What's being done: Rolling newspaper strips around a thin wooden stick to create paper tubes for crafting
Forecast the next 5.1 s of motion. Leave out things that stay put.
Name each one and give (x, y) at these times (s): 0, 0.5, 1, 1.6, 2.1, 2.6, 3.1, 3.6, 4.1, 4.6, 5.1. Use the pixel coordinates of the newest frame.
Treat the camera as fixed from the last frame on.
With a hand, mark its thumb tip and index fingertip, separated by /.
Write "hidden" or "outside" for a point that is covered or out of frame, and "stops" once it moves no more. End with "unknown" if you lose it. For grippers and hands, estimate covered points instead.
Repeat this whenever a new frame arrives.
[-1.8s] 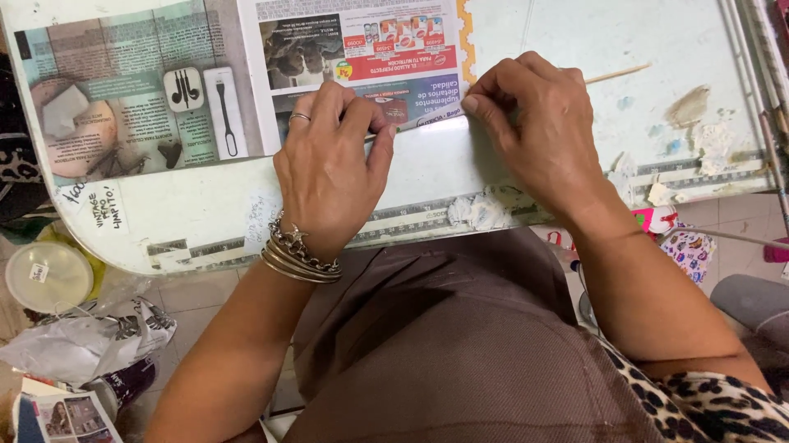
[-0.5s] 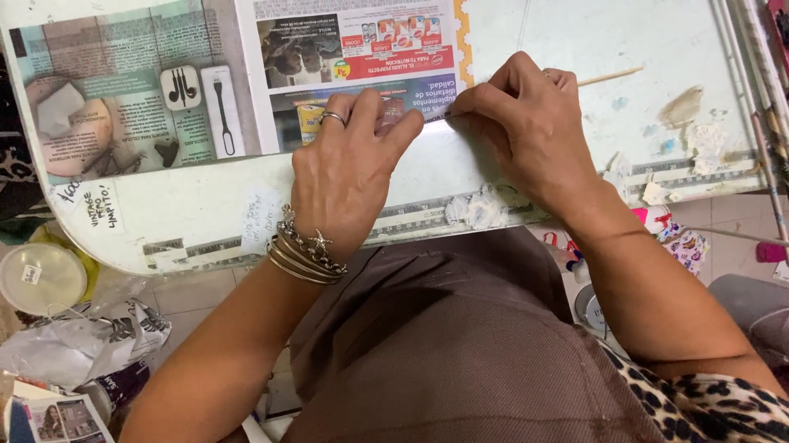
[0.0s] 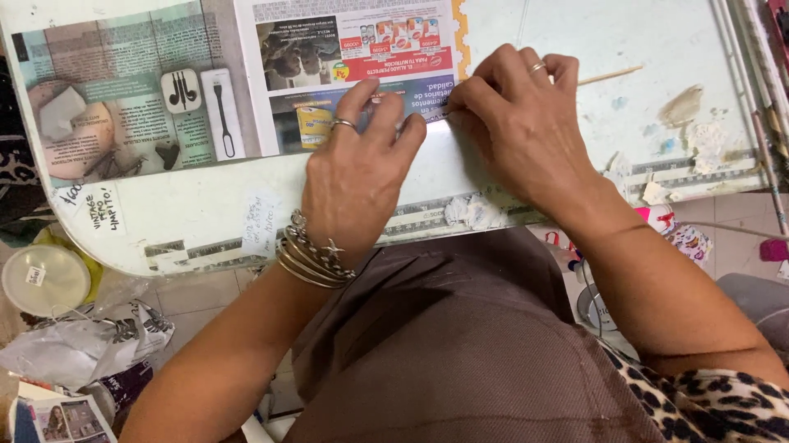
thin wooden stick: (498, 105) (498, 105) (496, 110) (502, 96) (503, 94) (501, 91) (488, 91) (486, 86) (485, 84) (482, 76) (481, 70)
left hand: (392, 130)/(408, 120) (395, 127)/(408, 131) (403, 124)/(411, 123) (402, 122)/(410, 119) (402, 128)/(412, 108) (408, 126)/(415, 102) (390, 143)/(401, 100) (403, 159)/(379, 97) (407, 158)/(374, 92) (406, 144)/(369, 81) (394, 133)/(354, 75)
right hand: (460, 100)/(457, 99) (440, 101)/(433, 102) (431, 104)/(450, 99) (429, 113)/(455, 106) (426, 107)/(459, 106) (426, 100)/(461, 100) (441, 120)/(420, 106) (431, 115)/(418, 102) (429, 130)/(406, 103) (411, 122)/(405, 91) (417, 119)/(399, 92)

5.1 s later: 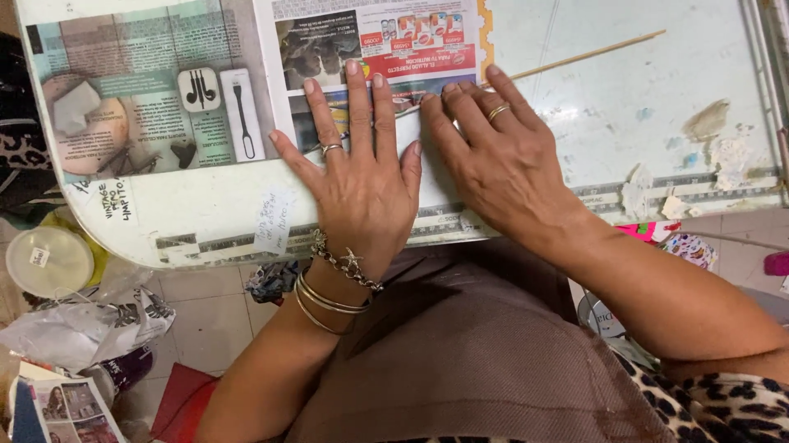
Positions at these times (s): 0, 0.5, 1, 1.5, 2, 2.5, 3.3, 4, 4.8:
printed newspaper strip: (264, 78) (269, 79) (270, 82) (270, 80) (263, 89) stops
thin wooden stick: (513, 78) (514, 75) (501, 78) (441, 96) (422, 104) (424, 102) (423, 94) (422, 79) (413, 80)
left hand: (418, 138)/(380, 77) (432, 146)/(424, 80) (431, 143)/(426, 78) (428, 143)/(427, 80) (420, 147)/(420, 81) (371, 116)/(323, 63) (337, 101)/(285, 53) (317, 91)/(260, 45) (221, 106)/(229, 53)
right hand: (445, 126)/(428, 97) (449, 121)/(435, 93) (597, 42)/(594, 43) (522, 54)/(526, 56) (420, 142)/(413, 100) (403, 137)/(405, 104) (397, 133)/(399, 96) (386, 124)/(385, 76) (394, 106)/(387, 84)

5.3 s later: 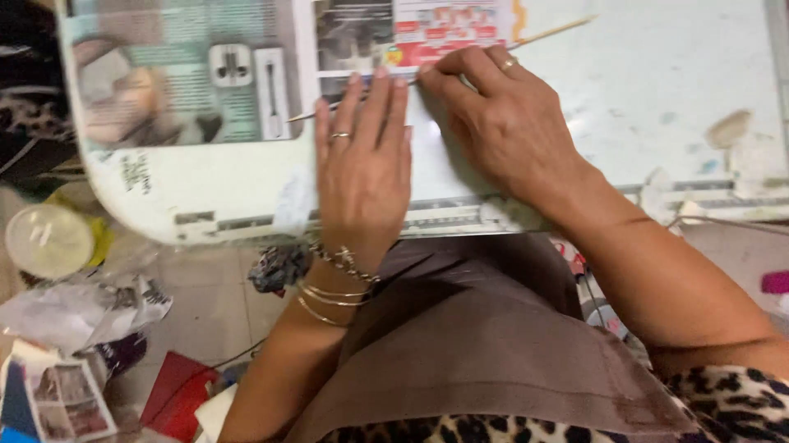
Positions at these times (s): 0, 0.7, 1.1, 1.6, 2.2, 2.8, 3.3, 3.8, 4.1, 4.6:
printed newspaper strip: (296, 64) (304, 52) (305, 54) (313, 52) (281, 63) (374, 205) (366, 185) (373, 176) (373, 173) (360, 168)
thin wooden stick: (441, 69) (462, 61) (438, 70) (632, 46) (681, 3) stops
left hand: (412, 128)/(400, 80) (411, 127)/(404, 75) (410, 125)/(405, 77) (424, 126)/(409, 77) (192, 123)/(219, 102) (355, 142)/(359, 114) (496, 79)/(491, 110) (482, 86)/(492, 50) (480, 82)/(498, 52) (483, 116)/(510, 74)
right hand: (449, 93)/(427, 72) (582, 9)/(575, 14) (565, 14)/(555, 20) outside/(786, 38) (773, 118)/outside outside (554, 96)/(575, 46) (531, 61)/(554, 33) (532, 42)/(552, 22) (547, 43)/(544, 24)

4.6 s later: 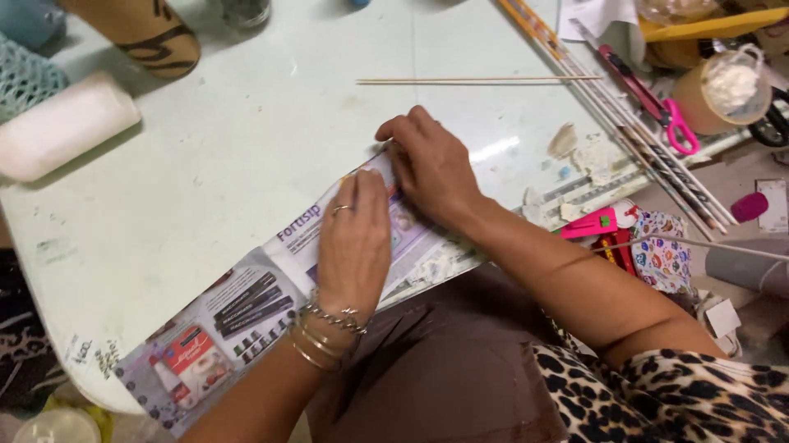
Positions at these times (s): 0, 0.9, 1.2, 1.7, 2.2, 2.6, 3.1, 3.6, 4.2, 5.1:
printed newspaper strip: (293, 285) (299, 288) (287, 297) (280, 278) (270, 280) stops
left hand: (374, 209)/(378, 175) (376, 247)/(351, 198) (337, 270)/(307, 224) (311, 272)/(291, 217) (295, 283)/(274, 229) (304, 278)/(285, 224) (301, 281)/(282, 225) (302, 284)/(282, 229) (301, 290)/(281, 236) (292, 291)/(274, 238)
right hand: (394, 145)/(383, 137) (328, 210)/(312, 147) (334, 212)/(317, 145) (346, 259)/(299, 212) (359, 242)/(330, 176) (360, 210)/(373, 98) (271, 227)/(247, 158) (344, 161)/(340, 93) (251, 245)/(230, 175) (335, 156)/(332, 86)

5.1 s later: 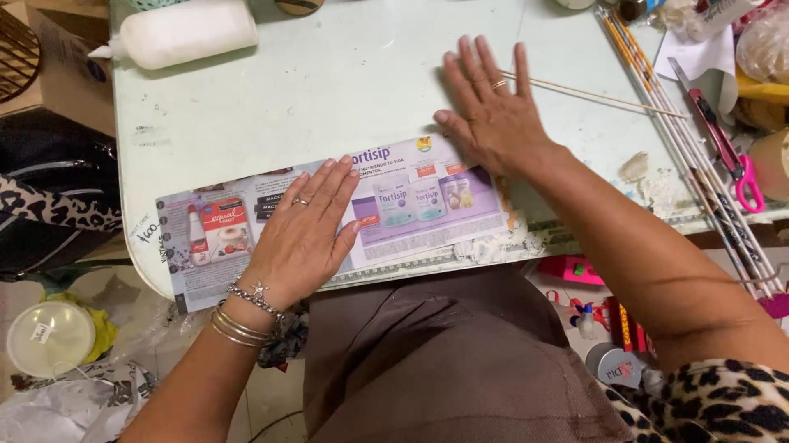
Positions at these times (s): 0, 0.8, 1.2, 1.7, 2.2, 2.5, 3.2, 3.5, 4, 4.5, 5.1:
printed newspaper strip: (335, 219) (335, 219) (335, 219) (318, 192) stops
thin wooden stick: (577, 94) (577, 94) (577, 94) (545, 93) (500, 179) (508, 182) stops
left hand: (358, 224)/(356, 171) (361, 223)/(358, 169) (345, 208)/(341, 152) (420, 241)/(429, 195) (434, 226)/(446, 210) (426, 213)/(447, 199) (452, 206)/(439, 206) (449, 201)/(444, 207) (437, 208)/(441, 191) (441, 201)/(453, 201) (445, 212)/(457, 204)
right hand: (432, 113)/(444, 52) (403, 110)/(428, 50) (546, 87)/(555, 61) (568, 84)/(568, 91) (506, 191)/(493, 175) (510, 207)/(497, 192) (492, 193)/(496, 188) (475, 203)/(488, 184) (483, 188)/(488, 181) (482, 186)/(492, 179) (479, 189)/(483, 185)

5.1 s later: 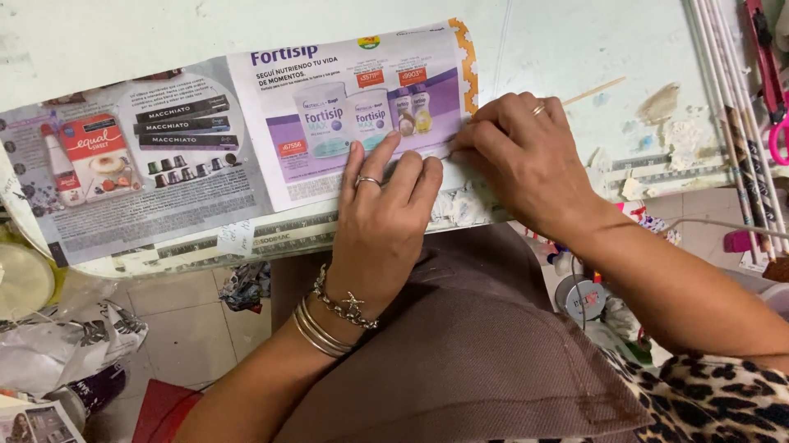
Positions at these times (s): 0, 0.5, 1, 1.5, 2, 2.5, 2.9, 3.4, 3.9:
thin wooden stick: (496, 133) (496, 134) (500, 131) (497, 131) (500, 129) (499, 124) (494, 126) (491, 123) (486, 120)
left hand: (414, 173)/(429, 164) (419, 162)/(431, 162) (430, 169)/(439, 163) (417, 167)/(426, 157) (418, 171)/(431, 165) (422, 175)/(429, 173) (408, 173)/(423, 146) (439, 187)/(428, 129) (444, 189)/(423, 129)
right hand: (460, 140)/(465, 137) (459, 143)/(460, 143) (449, 148)/(463, 146) (454, 146)/(464, 140) (451, 141)/(468, 140) (444, 145)/(456, 140) (437, 166)/(439, 143) (429, 168)/(433, 135) (521, 127)/(492, 101)

